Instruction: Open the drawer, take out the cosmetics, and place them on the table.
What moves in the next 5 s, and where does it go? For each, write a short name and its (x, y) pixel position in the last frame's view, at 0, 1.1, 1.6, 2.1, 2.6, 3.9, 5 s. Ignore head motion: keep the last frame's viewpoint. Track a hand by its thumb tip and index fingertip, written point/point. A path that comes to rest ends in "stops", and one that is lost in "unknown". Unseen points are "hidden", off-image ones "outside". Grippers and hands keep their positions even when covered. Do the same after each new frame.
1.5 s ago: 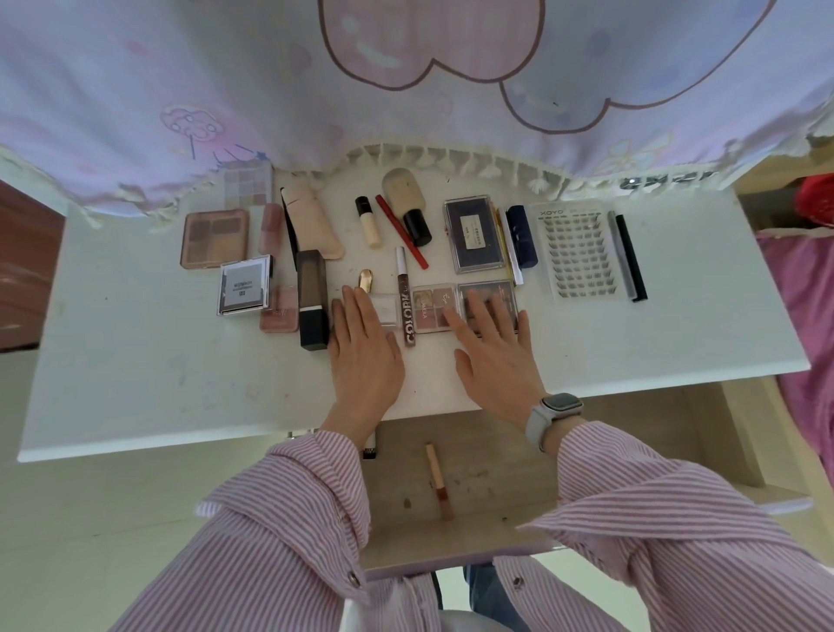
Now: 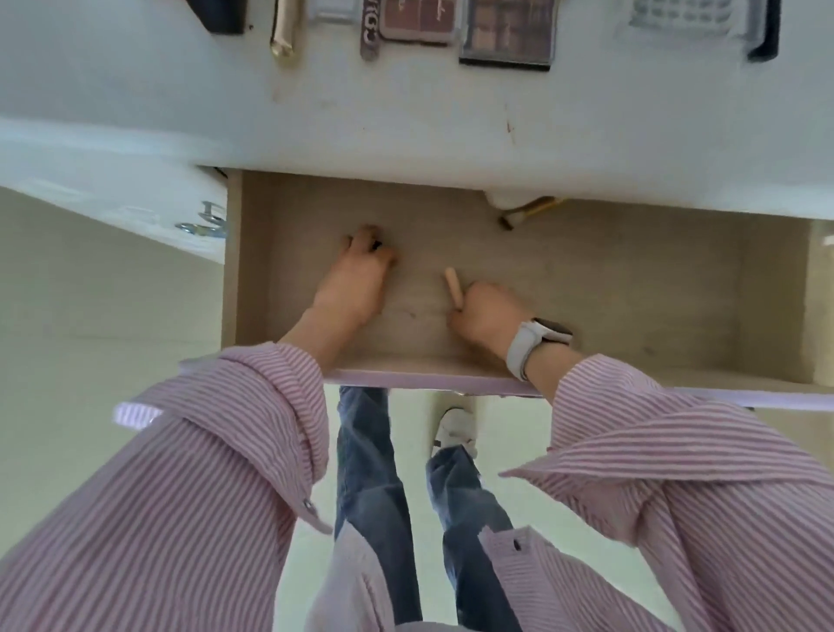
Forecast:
white tube with black cap: (375, 248) (743, 31) outside outside stops
slim peach cosmetic stick: (455, 292) outside (828, 1) (801, 4) stops
white rounded compact: (509, 199) (509, 199) (509, 199) (509, 199) (509, 199) (528, 219) outside
yellow makeup brush with dark tip: (534, 208) (534, 208) (534, 208) (534, 208) (534, 208) (582, 252) outside
left hand: (375, 269)/(387, 252) (788, 3)/outside (807, 2)/outside (774, 51)/(793, 3) (573, 318)/(570, 270) (525, 249)/(512, 207) outside
right hand: (455, 304)/(457, 284) outside outside outside/(828, 16) (700, 299)/(669, 270) (586, 248)/(569, 230) outside

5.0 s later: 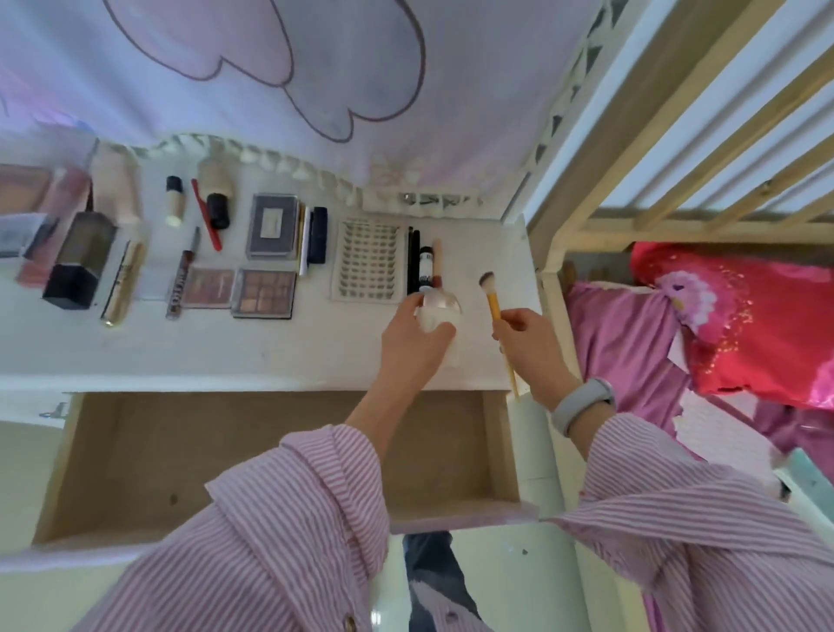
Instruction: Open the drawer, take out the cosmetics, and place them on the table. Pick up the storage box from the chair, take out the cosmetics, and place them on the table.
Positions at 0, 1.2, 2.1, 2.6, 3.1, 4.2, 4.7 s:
white rounded compact: (439, 310) (467, 253) (462, 261) stops
yellow makeup brush with dark tip: (500, 328) (486, 270) (480, 284) stops
wooden drawer with lilac front: (280, 469) (280, 469) (306, 456) (299, 422) (294, 425) (309, 410) (309, 404)
left hand: (449, 317)/(426, 284) (463, 310)/(461, 269) (263, 525)/(250, 517) (266, 449)/(252, 421) (265, 443)/(255, 435) (272, 416)/(250, 367) (268, 383)/(251, 355)
right hand: (496, 320)/(490, 316) (501, 272)/(486, 260) (359, 518)/(361, 506) (359, 443)/(354, 423) (353, 442)/(363, 426) (360, 410)/(368, 364) (359, 380)/(361, 358)

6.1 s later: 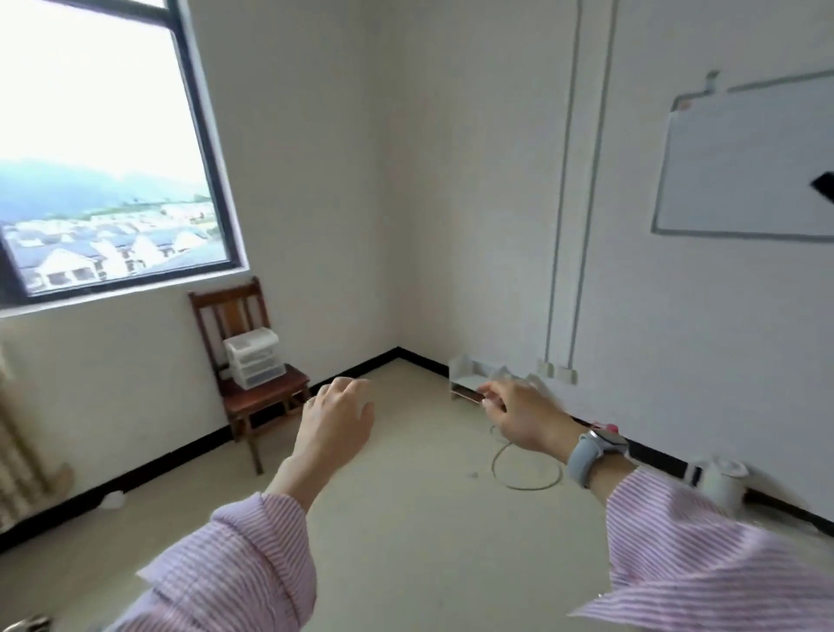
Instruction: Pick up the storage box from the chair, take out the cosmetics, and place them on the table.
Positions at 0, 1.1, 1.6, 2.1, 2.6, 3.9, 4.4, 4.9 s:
left hand: (375, 401)/(376, 383) (224, 320)/(218, 317) (225, 329)/(222, 327) (238, 354)/(235, 349) (231, 357)/(232, 359) (240, 376)/(246, 371) (241, 377)/(246, 371) (245, 354)/(242, 359)
right hand: (491, 398)/(483, 387) (271, 312)/(265, 311) (267, 321)/(263, 323) (267, 344)/(266, 347) (254, 359)/(251, 356) (266, 354)/(265, 359) (253, 363)/(265, 357) (253, 357)/(258, 354)

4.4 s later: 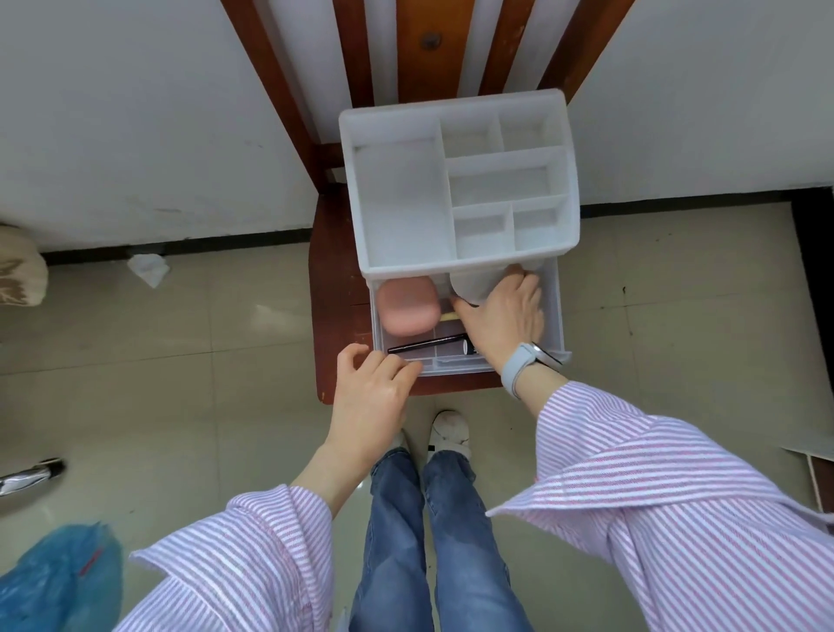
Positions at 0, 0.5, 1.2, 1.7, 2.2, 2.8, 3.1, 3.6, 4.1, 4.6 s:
round powder jar with silver lid: (477, 284) (475, 335) (309, 351) (317, 363) hidden hidden hidden hidden (337, 360) (361, 375)
pink compact case: (408, 305) (408, 305) (406, 306) (348, 342) (314, 371) (319, 370) (318, 368) (330, 376) (353, 403) (367, 428)
yellow brush and black pencil: (443, 330) (443, 330) (443, 330) (443, 330) (444, 328) (436, 319) (445, 317) (502, 334) (411, 338) (406, 345)
small white bottle with black ends: (468, 347) (468, 347) (468, 347) (468, 347) hidden hidden hidden (469, 348) (360, 332) (348, 348)
left hand: (382, 382)/(407, 367) (426, 354)/(413, 321) (291, 343)/(293, 315) (299, 327)/(316, 320) (318, 354)/(302, 329) (323, 354)/(306, 327) (331, 347)/(304, 327) (339, 360)/(320, 333) (370, 399)/(346, 317) (386, 415)/(367, 333)
right hand: (453, 296)/(507, 275) (454, 366)/(487, 317) (398, 307)/(446, 295) (362, 329)/(376, 315) (447, 332)/(458, 301) (441, 314)/(436, 305) (449, 326)/(443, 320) (472, 335)/(477, 324) (376, 340)/(372, 335) (372, 353)/(371, 346)

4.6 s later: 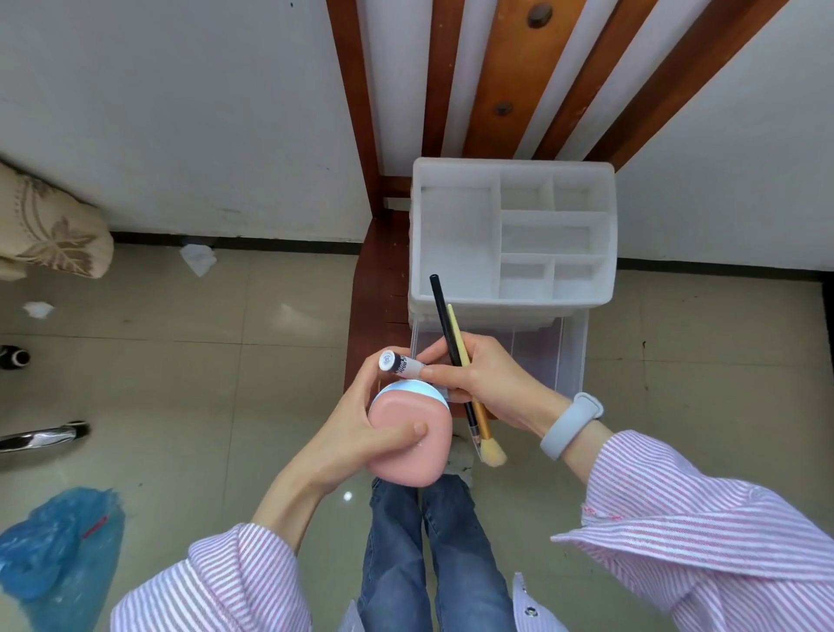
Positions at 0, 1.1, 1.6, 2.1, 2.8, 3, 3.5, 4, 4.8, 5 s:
clear plastic organizer drawer: (504, 362) (491, 338) (494, 312) (494, 312) hidden hidden hidden hidden hidden hidden
round powder jar with silver lid: (412, 390) (366, 380) (352, 374) outside hidden hidden hidden hidden hidden hidden
pink compact case: (410, 437) (374, 416) (366, 409) (180, 603) hidden hidden hidden hidden hidden hidden
yellow brush and black pencil: (463, 371) (501, 393) (480, 331) outside hidden hidden hidden hidden hidden hidden
small white bottle with black ends: (404, 365) (330, 382) (311, 378) outside hidden hidden hidden hidden hidden hidden
left hand: (428, 428)/(416, 353) (381, 406)/(357, 365) (369, 394)/(341, 355) (138, 584)/(66, 606) unknown
right hand: (415, 371)/(416, 365) (489, 393)/(469, 348) (464, 328)/(461, 333) outside/(169, 593) unknown

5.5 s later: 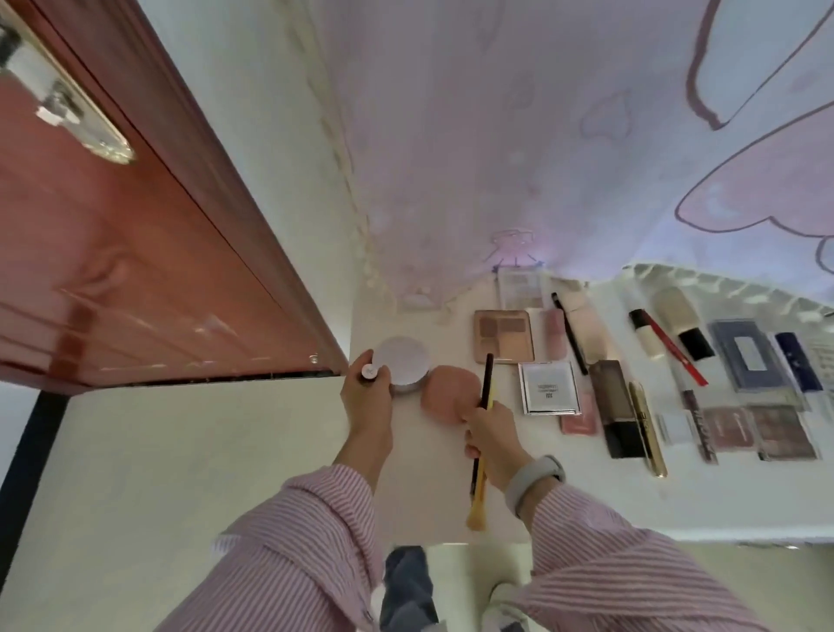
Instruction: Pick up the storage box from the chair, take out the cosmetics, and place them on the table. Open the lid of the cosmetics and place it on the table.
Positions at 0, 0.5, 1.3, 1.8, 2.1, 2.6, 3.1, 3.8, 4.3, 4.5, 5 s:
round powder jar with silver lid: (401, 364) (416, 304) stops
pink compact case: (451, 394) (432, 353) (430, 358) (430, 358) (430, 358) (430, 358) (430, 358) (430, 358) (430, 358) (430, 358) hidden
yellow brush and black pencil: (482, 443) (463, 364) (477, 384) (464, 387) (463, 394) stops
small white bottle with black ends: (369, 374) (395, 315) (407, 392) (416, 403) (412, 405) (417, 313) (295, 265) (426, 576) (459, 544) (439, 536) (413, 459)
left hand: (388, 373)/(377, 350) (405, 310)/(400, 304) (427, 383)/(409, 379) (421, 407)/(406, 382) (417, 405)/(409, 394) (411, 319)/(413, 289) (322, 260)/(297, 230) (466, 556)/(430, 576) (470, 519)/(466, 557) (454, 509)/(447, 545) (416, 463)/(388, 452)
right hand: (465, 415)/(471, 415) (451, 352)/(455, 352) (483, 361)/(480, 370) (475, 428)/(481, 394) (466, 443)/(467, 412) (448, 300)/(446, 311) (333, 178)/(347, 224) (425, 457)/(392, 468) (456, 481)/(449, 489) (429, 467)/(435, 483) (412, 441)/(377, 431)

